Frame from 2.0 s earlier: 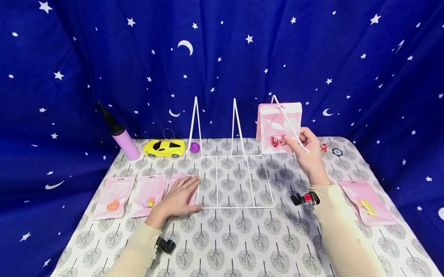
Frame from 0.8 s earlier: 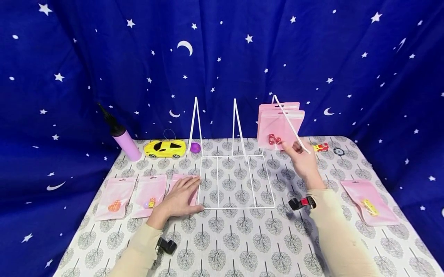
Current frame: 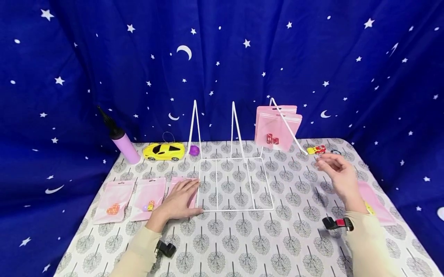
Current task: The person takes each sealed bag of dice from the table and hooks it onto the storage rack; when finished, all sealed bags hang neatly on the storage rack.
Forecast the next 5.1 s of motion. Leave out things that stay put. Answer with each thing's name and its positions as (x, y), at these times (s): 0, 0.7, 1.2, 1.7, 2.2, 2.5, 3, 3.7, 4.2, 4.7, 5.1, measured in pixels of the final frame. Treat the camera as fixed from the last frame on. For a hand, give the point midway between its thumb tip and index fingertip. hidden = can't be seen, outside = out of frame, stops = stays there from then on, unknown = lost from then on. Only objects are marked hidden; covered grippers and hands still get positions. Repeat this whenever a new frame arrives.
right hand: (327, 160) (358, 170) (365, 177) (374, 186) (377, 190) (376, 195) (382, 197) (384, 202) stops

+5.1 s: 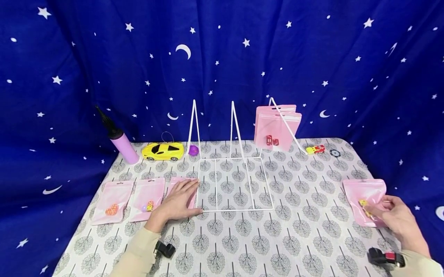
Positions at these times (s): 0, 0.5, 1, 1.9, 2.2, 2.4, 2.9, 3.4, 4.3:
pink sealed bag with yellow dice: (366, 202) (361, 200) (349, 199) (326, 193) (321, 194) (316, 194) (298, 197) (285, 198) (261, 196)
right hand: (382, 202) (375, 203) (364, 202) (341, 197) (337, 198) (332, 199) (314, 201) (302, 203) (280, 200)

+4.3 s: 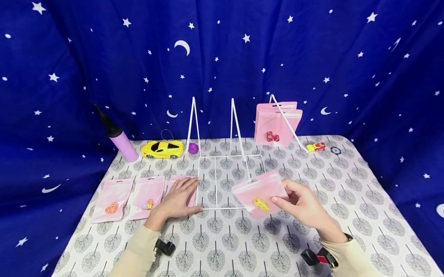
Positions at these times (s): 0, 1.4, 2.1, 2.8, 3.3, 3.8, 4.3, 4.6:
pink sealed bag with yellow dice: (262, 195) (249, 182) (246, 175) (242, 163) (239, 155) (238, 146) (236, 137) (234, 132)
right hand: (280, 198) (270, 186) (265, 177) (259, 166) (255, 158) (255, 150) (251, 142) (250, 137)

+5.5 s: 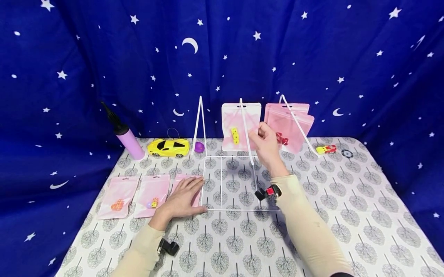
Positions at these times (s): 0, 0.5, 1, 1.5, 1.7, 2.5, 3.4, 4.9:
right hand: (257, 133) (259, 136) (257, 144) (256, 152) (258, 157) (274, 177) (281, 192) (285, 198)

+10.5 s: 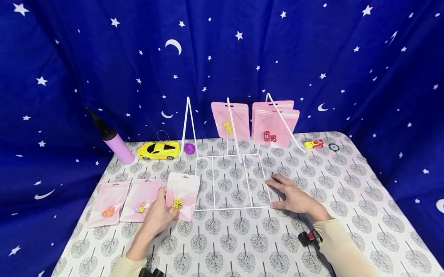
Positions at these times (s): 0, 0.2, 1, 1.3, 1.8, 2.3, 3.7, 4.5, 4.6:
pink sealed bag with yellow dice: (182, 197) (185, 198) (194, 197) (199, 196) (213, 199) (223, 200) (239, 188) (237, 173) (236, 170)
left hand: (181, 201) (183, 202) (198, 206) (204, 206) (217, 211) (225, 214) (241, 199) (242, 188) (241, 185)

